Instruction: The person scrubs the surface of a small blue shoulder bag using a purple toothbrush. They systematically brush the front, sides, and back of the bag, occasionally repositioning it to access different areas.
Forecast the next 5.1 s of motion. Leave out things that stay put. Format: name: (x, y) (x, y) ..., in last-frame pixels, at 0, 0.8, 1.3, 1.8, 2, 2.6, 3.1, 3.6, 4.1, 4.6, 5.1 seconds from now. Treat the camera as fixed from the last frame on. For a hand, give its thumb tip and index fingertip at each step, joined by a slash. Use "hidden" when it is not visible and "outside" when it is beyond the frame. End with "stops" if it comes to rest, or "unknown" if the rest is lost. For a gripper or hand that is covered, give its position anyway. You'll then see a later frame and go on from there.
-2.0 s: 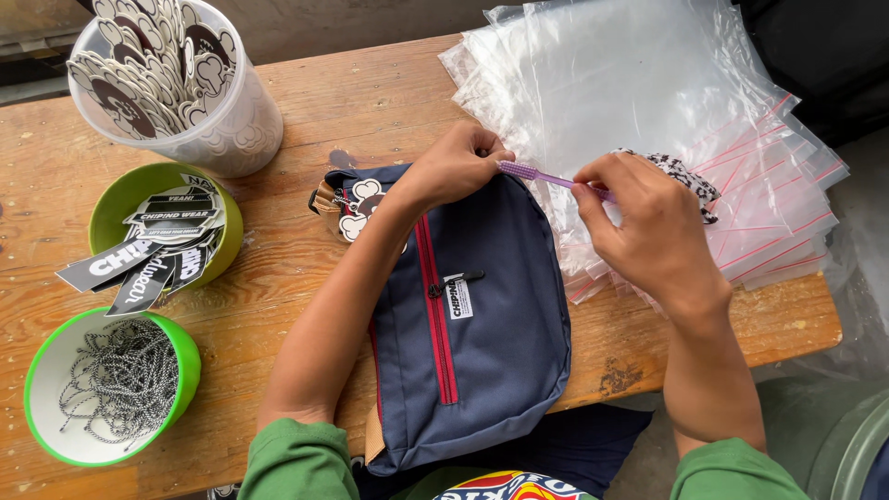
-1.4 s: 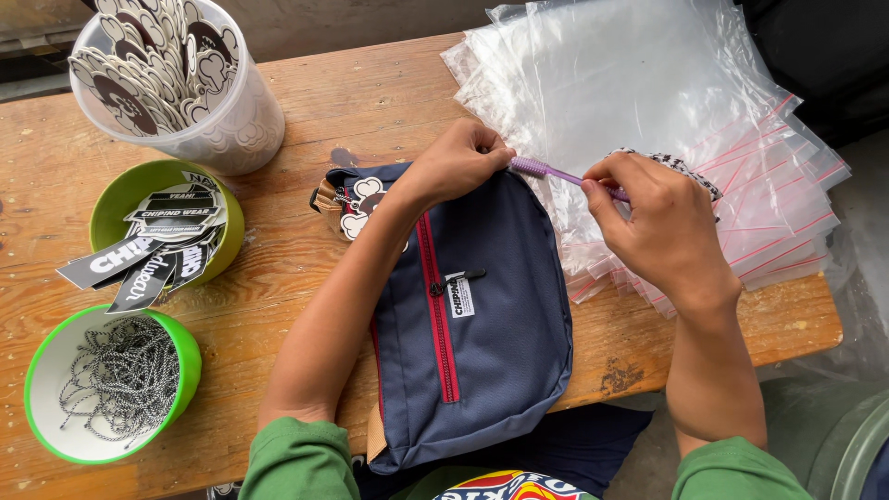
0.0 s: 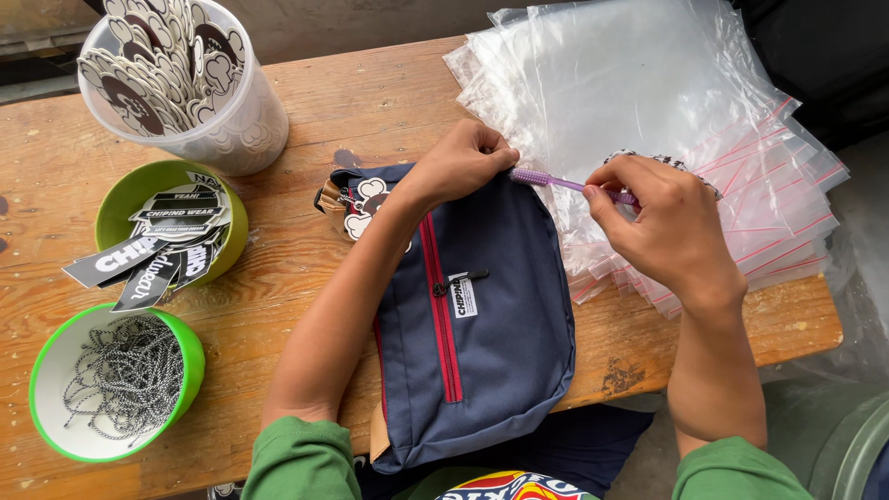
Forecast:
purple toothbrush: (578, 187) (579, 191) (575, 188) (578, 188) (595, 185) (591, 172) (579, 179) (578, 188) (578, 187) (580, 185) (590, 198)
left hand: (516, 153)/(483, 167) (518, 153)/(484, 168) (519, 153)/(484, 170) (515, 151)/(478, 163) (515, 151)/(476, 162) (516, 152)/(479, 163) (507, 158)/(506, 171) (507, 159)/(506, 172) (506, 160)/(505, 173) (507, 159)/(506, 172) (517, 150)/(481, 162)
right hand: (596, 188)/(598, 193) (592, 190)/(596, 194) (587, 190)/(588, 193) (589, 191)/(591, 194) (610, 187)/(615, 196) (603, 174)/(609, 178) (587, 177)/(592, 182) (585, 186)/(588, 188) (586, 184)/(592, 186) (590, 182)/(595, 185) (605, 199)/(610, 204)

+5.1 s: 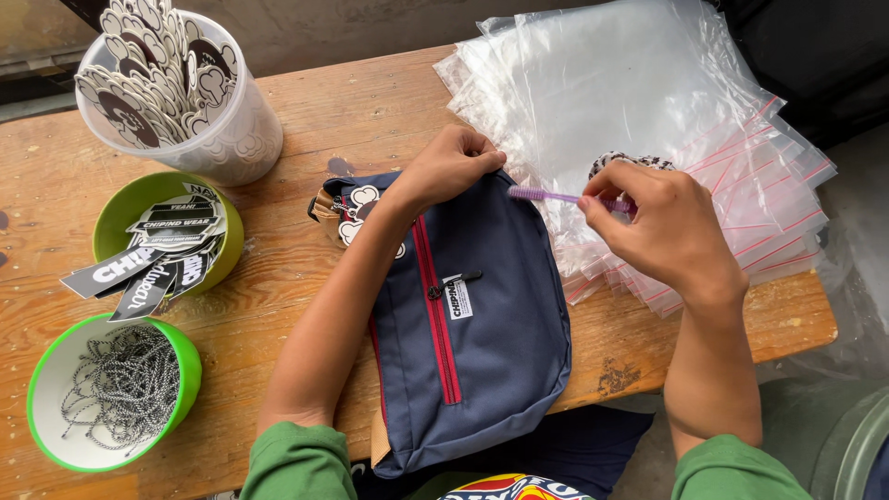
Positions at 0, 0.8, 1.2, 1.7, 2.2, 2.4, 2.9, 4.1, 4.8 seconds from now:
purple toothbrush: (575, 200) (544, 180) (529, 193) (518, 192) (509, 194) (509, 192) (507, 181) (483, 212) (504, 369)
left hand: (503, 155)/(468, 168) (507, 178)/(510, 169) (475, 205)/(481, 161) (438, 301)/(450, 258) (433, 300)/(448, 261) (434, 300)/(447, 261) (434, 300)/(447, 262) (432, 303)/(443, 268) (433, 301)/(442, 269)
right hand: (590, 200)/(595, 205) (534, 202)/(550, 196) (521, 210)/(537, 207) (506, 205)/(529, 197) (498, 209)/(524, 197) (499, 199)/(514, 194) (509, 192)/(516, 175) (495, 215)/(501, 219) (518, 371)/(522, 376)

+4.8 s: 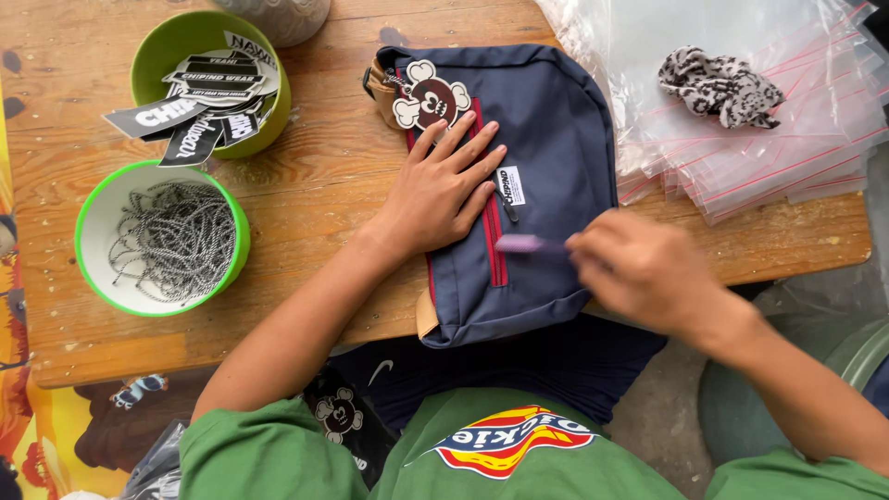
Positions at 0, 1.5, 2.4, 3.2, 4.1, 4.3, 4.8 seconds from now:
purple toothbrush: (565, 251) (658, 216) (615, 81) (583, 144) (551, 120) (545, 135) (565, 16)
left hand: (494, 183)/(506, 151) (495, 191)/(513, 153) (496, 187)/(516, 149) (470, 182)/(497, 130) (463, 175)/(476, 104) (462, 178)/(473, 101) (463, 176)/(490, 115)
right hand: (579, 254)/(584, 258) (671, 220)/(680, 214) (630, 82)/(627, 74) (591, 156)/(608, 152) (559, 131)/(560, 116) (564, 144)/(561, 133) (581, 23)/(574, 14)

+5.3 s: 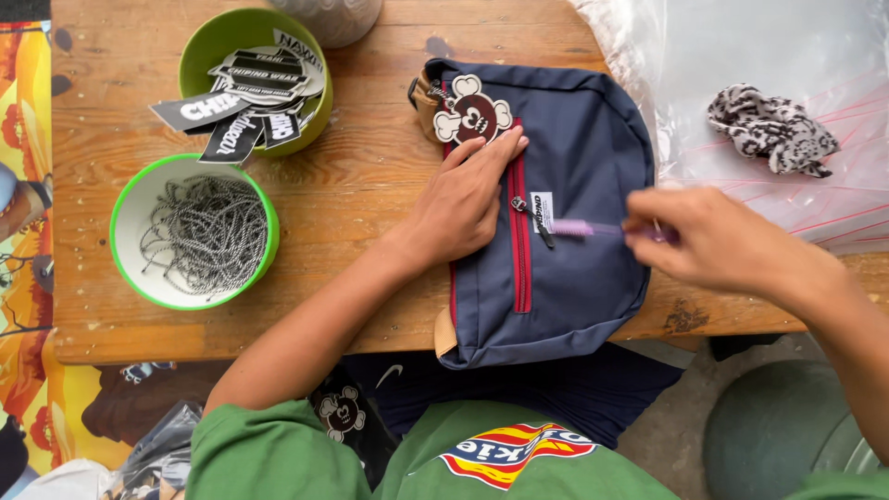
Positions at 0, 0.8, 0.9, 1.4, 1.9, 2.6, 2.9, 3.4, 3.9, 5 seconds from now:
blue shoulder bag with red zipper: (542, 214) (544, 218) (544, 218) (549, 220) (555, 222) (556, 221) (557, 218) (560, 222) (560, 223) (581, 219)
purple toothbrush: (625, 232) (538, 268) (548, 224) (553, 322) (655, 255) (638, 302) (637, 302) (635, 356) (764, 280) (780, 287)
left hand: (487, 193)/(521, 137) (503, 163)/(517, 115) (486, 152)/(506, 104) (532, 212)/(543, 158) (534, 215)/(551, 167) (536, 214)/(553, 167) (537, 213)/(554, 167) (537, 215)/(556, 171) (539, 216)/(559, 171) (653, 221)/(669, 227)
right hand: (633, 244)/(647, 242) (555, 280)/(551, 266) (568, 235)/(558, 223) (572, 324)/(569, 321) (670, 268)/(679, 260) (665, 297)/(661, 309) (650, 313)/(654, 306) (645, 367)/(645, 363) (779, 290)/(790, 295) (789, 302)/(789, 288)

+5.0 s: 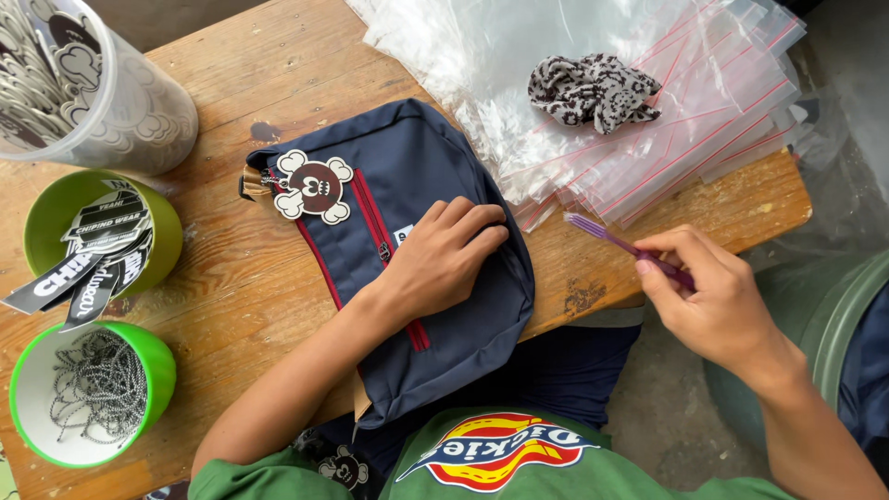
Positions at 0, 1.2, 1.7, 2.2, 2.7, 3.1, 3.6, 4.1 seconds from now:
purple toothbrush: (632, 250) (510, 210) (583, 331) (499, 188) (597, 241) (479, 153) (560, 298) (503, 217)
left hand: (482, 235)/(499, 235) (481, 240)/(492, 241) (479, 242)/(490, 242) (480, 249)/(495, 251) (431, 168)/(470, 140) (428, 165)/(451, 162) (442, 167)/(480, 147) (434, 183)/(459, 164)
right hand: (644, 263)/(640, 248) (522, 219)/(514, 211) (592, 344)/(585, 336) (507, 201)/(505, 195) (605, 255)/(594, 240) (487, 160)/(487, 158) (559, 302)/(550, 296) (495, 247)/(521, 258)

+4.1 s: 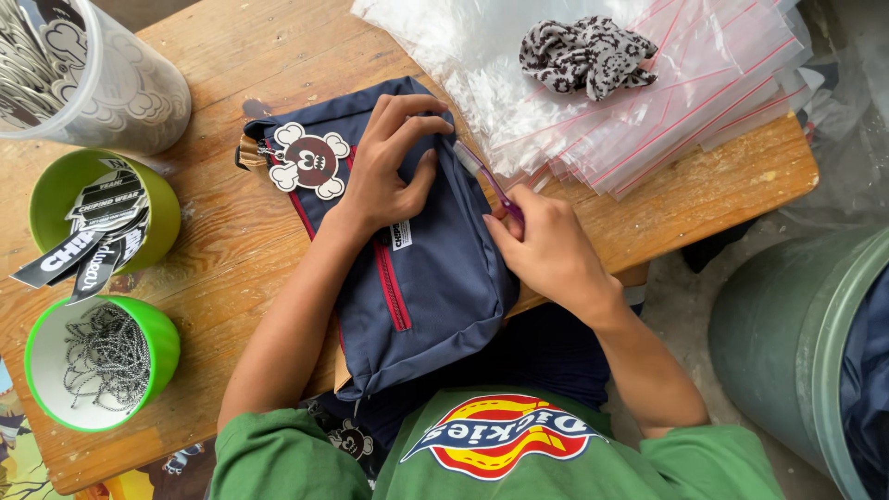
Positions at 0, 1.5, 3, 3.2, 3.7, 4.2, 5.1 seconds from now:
blue shoulder bag with red zipper: (403, 236) (395, 234) (389, 240) (388, 242) (390, 237) (372, 245) (399, 261)
purple toothbrush: (497, 189) (542, 289) (488, 306) (457, 334) (509, 303) (524, 272) (579, 129)
left hand: (424, 154)/(447, 133) (503, 247)/(488, 172) (421, 359)/(412, 283) (434, 378)/(412, 280) (433, 382)/(412, 280) (375, 320)/(364, 276) (101, 430)/(230, 293)
right hand: (490, 219)/(515, 229) (573, 304)/(541, 286) (518, 309)/(486, 296) (487, 337)/(455, 329) (560, 301)/(512, 297) (538, 278)/(510, 272) (515, 146)/(514, 148)

